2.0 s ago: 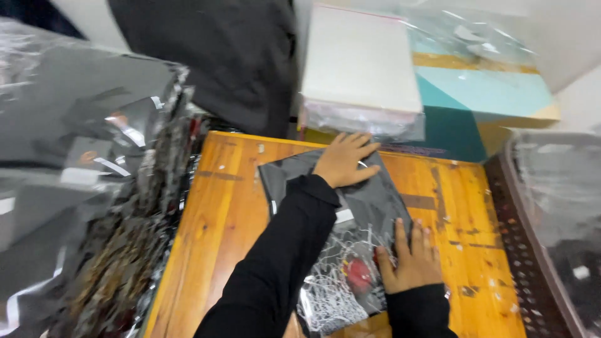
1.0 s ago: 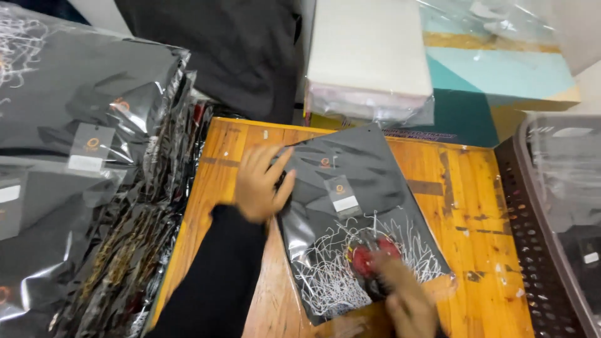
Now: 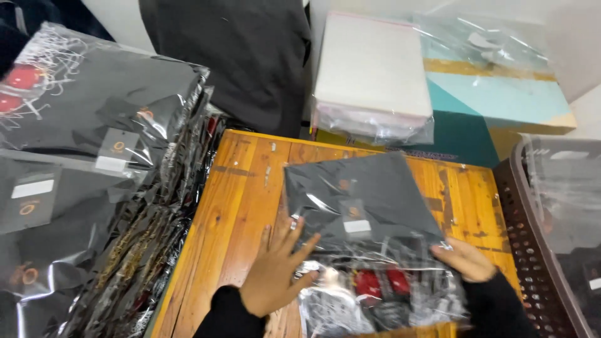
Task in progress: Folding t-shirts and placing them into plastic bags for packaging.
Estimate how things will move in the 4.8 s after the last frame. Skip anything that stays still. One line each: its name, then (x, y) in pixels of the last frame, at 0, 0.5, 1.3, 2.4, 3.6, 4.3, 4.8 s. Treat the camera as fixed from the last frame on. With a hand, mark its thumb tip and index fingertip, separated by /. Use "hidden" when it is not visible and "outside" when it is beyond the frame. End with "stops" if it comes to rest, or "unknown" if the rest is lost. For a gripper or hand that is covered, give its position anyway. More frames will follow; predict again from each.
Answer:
bagged black printed t-shirt with tag: (366, 242) (441, 150) (339, 200) (343, 203) stops
left hand: (321, 272)/(322, 234) (350, 204)/(360, 178) (319, 268)/(315, 228) (296, 287)/(301, 271) (277, 316)/(289, 296) stops
right hand: (438, 249)/(426, 243) (377, 223)/(393, 200) (400, 242)/(410, 207) (397, 272)/(402, 257) (290, 321)/(288, 313) (292, 321)/(290, 304) (297, 310)/(296, 306)

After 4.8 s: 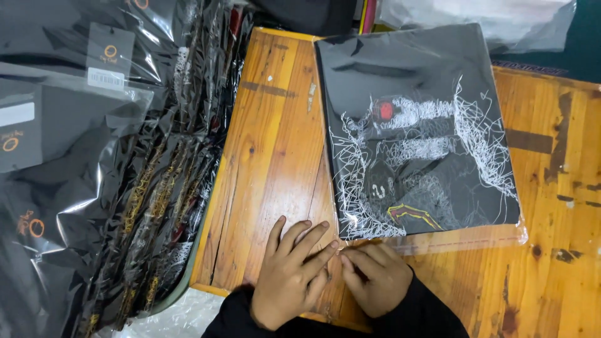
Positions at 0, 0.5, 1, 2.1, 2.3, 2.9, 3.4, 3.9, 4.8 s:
bagged black printed t-shirt with tag: (418, 136) (415, 134) (413, 134) (421, 136) (431, 137) (425, 138) (413, 135) (415, 133) (429, 138)
left hand: (321, 263)/(338, 243) (322, 260)/(339, 239) (322, 263)/(337, 239) (353, 257)/(350, 256) (352, 256)/(351, 254) (341, 243)/(339, 249) (329, 233)/(330, 233) (332, 230)/(328, 232) (328, 225)/(334, 204)
right hand: (344, 256)/(344, 252) (341, 255)/(339, 250) (343, 256)/(339, 252) outside (506, 267)/(525, 220) (526, 226)/(503, 223) (506, 216)/(506, 213) (506, 210)/(507, 206) (547, 200)/(554, 189)

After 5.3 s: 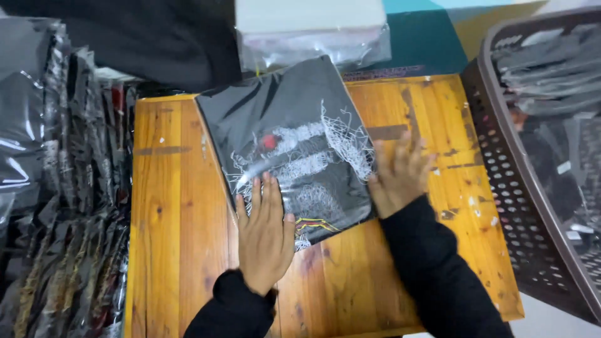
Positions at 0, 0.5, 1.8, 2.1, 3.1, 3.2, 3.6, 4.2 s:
bagged black printed t-shirt with tag: (289, 155) (294, 164) (290, 229) (293, 219) hidden outside outside outside
left hand: (288, 211)/(274, 177) (267, 208)/(226, 181) (221, 204)/(168, 171) (235, 215)/(214, 182) unknown
right hand: (364, 174)/(366, 145) (319, 256)/(317, 213) (389, 165)/(419, 127) (348, 206)/(354, 172) unknown

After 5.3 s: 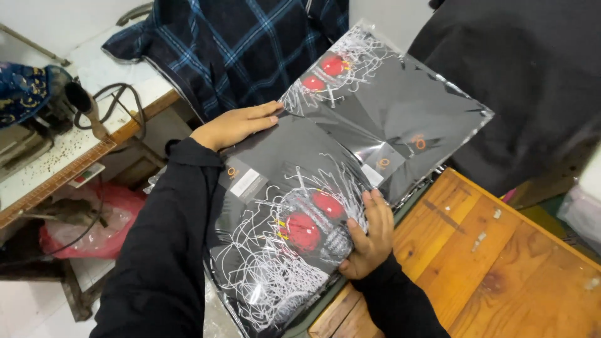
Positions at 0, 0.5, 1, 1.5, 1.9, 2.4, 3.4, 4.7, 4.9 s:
bagged black printed t-shirt with tag: (282, 216) (287, 227) stops
left hand: (275, 121)/(282, 105) (318, 202)/(331, 159) outside outside outside outside outside outside outside
right hand: (343, 265)/(352, 222) (417, 334)/(422, 305) outside outside outside outside outside unknown

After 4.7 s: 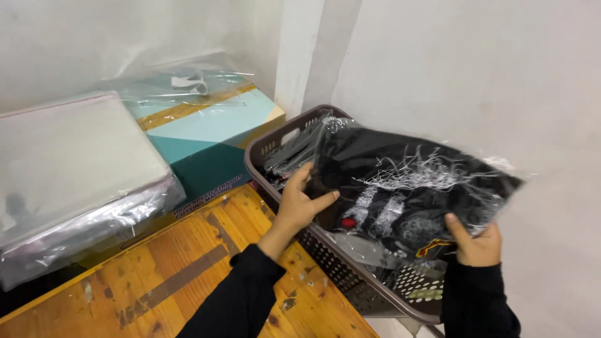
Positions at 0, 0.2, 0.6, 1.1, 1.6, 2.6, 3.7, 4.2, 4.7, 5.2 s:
folded black printed t-shirt: (408, 197) (391, 192) outside outside outside outside outside outside outside (288, 292)
clear plastic bag: (411, 195) (394, 189) (206, 337) outside outside outside outside outside outside outside
left hand: (336, 190)/(325, 161) (302, 209)/(281, 171) outside outside outside outside outside outside outside outside
right hand: (448, 217)/(459, 210) (451, 221)/(468, 194) (261, 301)/(266, 251) (195, 331)/(205, 324) (248, 286)/(253, 282) (305, 314)/(304, 310) outside (264, 337)/(250, 317) (238, 325)/(236, 295) (322, 237)/(320, 223)

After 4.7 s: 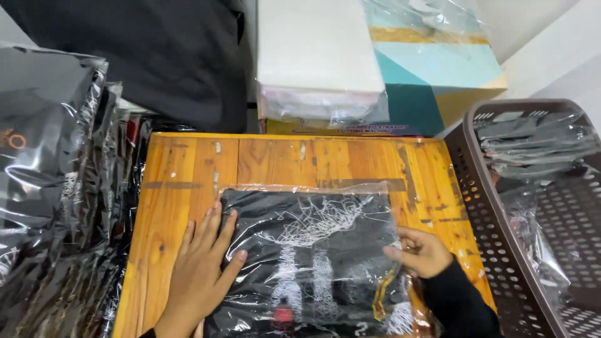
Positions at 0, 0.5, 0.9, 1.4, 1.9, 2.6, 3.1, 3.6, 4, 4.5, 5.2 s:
folded black printed t-shirt: (305, 268) (435, 256) (385, 196) (395, 191) stops
clear plastic bag: (305, 263) (307, 264) (260, 282) (244, 309) (259, 308) (290, 260) (270, 267) (277, 277) (285, 244) (275, 232) (272, 220)
left hand: (243, 250)/(235, 210) (240, 257)/(229, 218) (188, 325)/(156, 295) outside (202, 275)/(204, 275) (203, 260)/(206, 241) (173, 308)/(189, 277) outside/(206, 315) (207, 321)/(219, 304) (203, 283)/(180, 266) (251, 247)/(248, 213)
right hand: (389, 251)/(391, 227) (509, 235)/(513, 221) (447, 149)/(450, 142) (410, 188)/(415, 181) outside (371, 221)/(366, 205) (379, 267)/(355, 260) (373, 282)/(362, 277) (369, 245)/(363, 237) (349, 221)/(356, 199) (313, 217)/(309, 194)

